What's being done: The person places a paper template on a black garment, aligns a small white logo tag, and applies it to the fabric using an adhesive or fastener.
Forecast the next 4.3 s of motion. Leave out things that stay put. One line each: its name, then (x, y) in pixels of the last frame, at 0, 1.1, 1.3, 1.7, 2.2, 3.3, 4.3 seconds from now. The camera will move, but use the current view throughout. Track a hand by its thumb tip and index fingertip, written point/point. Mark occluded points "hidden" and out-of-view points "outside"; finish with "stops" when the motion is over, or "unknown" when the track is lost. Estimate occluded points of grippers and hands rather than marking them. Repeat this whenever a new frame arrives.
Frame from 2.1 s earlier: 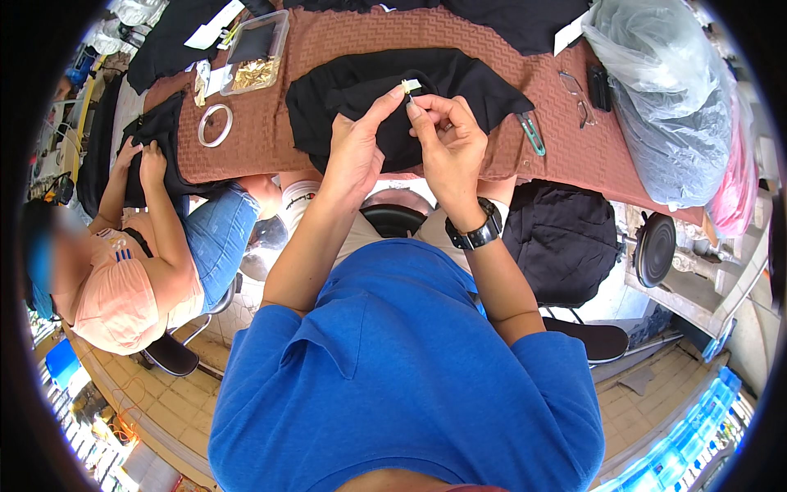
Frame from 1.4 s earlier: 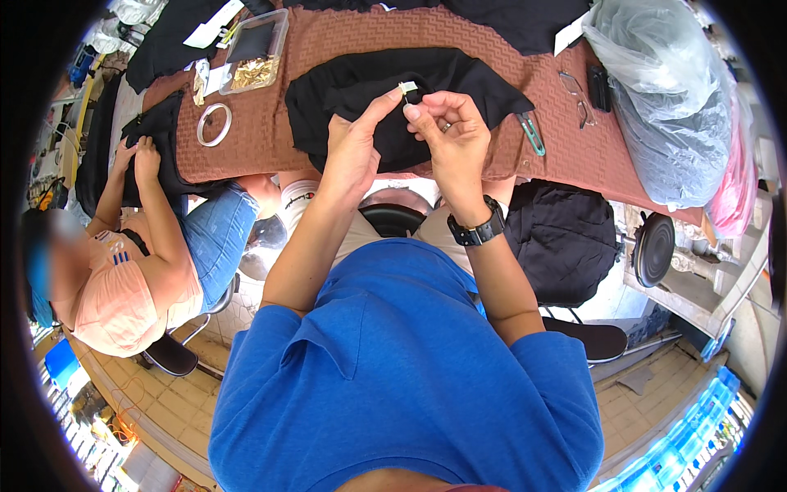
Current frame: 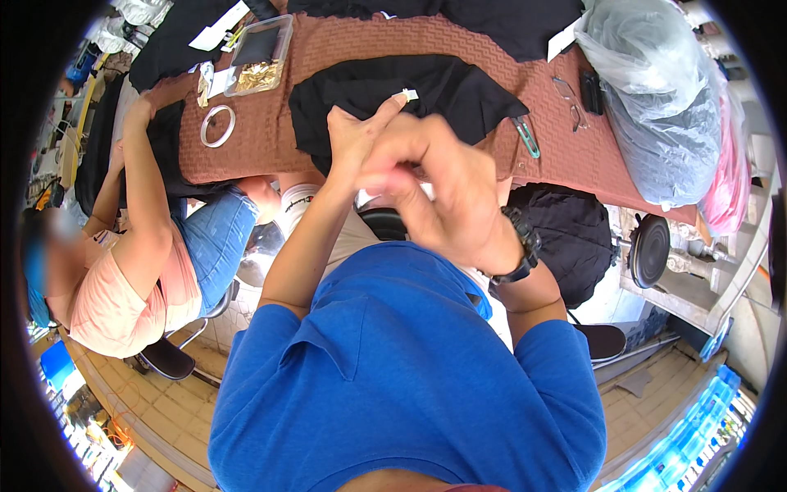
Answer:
black garment: (396, 81) (401, 119) stops
left hand: (400, 98)/(396, 107) (400, 91)/(408, 92) (399, 93)/(405, 92) (401, 91)/(407, 87) (401, 91)/(404, 87) (398, 91)/(401, 86) (400, 97)/(404, 92)
right hand: (363, 169)/(378, 153) (415, 118)/(416, 107) (416, 114)/(419, 103) (416, 114)/(417, 101) (416, 112)/(416, 102) stops

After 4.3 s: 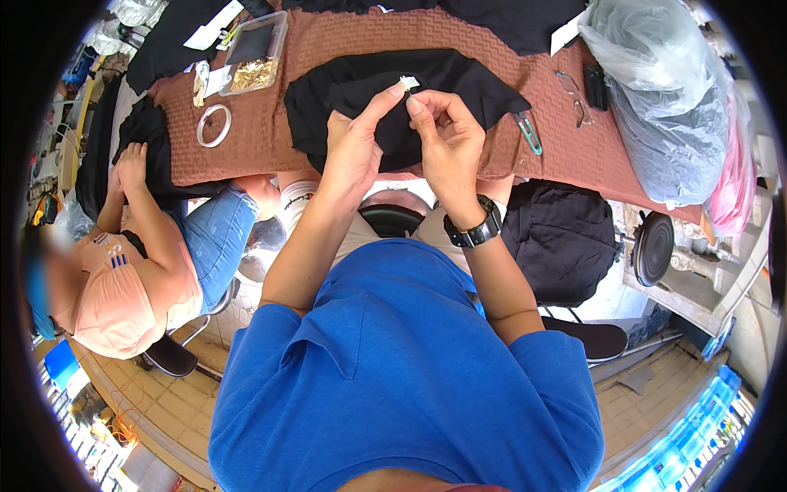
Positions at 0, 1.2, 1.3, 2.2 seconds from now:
small white logo tag: (409, 82) (400, 82) (398, 81) (396, 69)
left hand: (395, 94)/(399, 88) (394, 88)/(395, 81) (393, 88)/(395, 82) (385, 77)/(388, 72)
right hand: (410, 104)/(409, 100) (410, 92)/(415, 79) (405, 89)/(409, 75) (413, 89)/(410, 86)

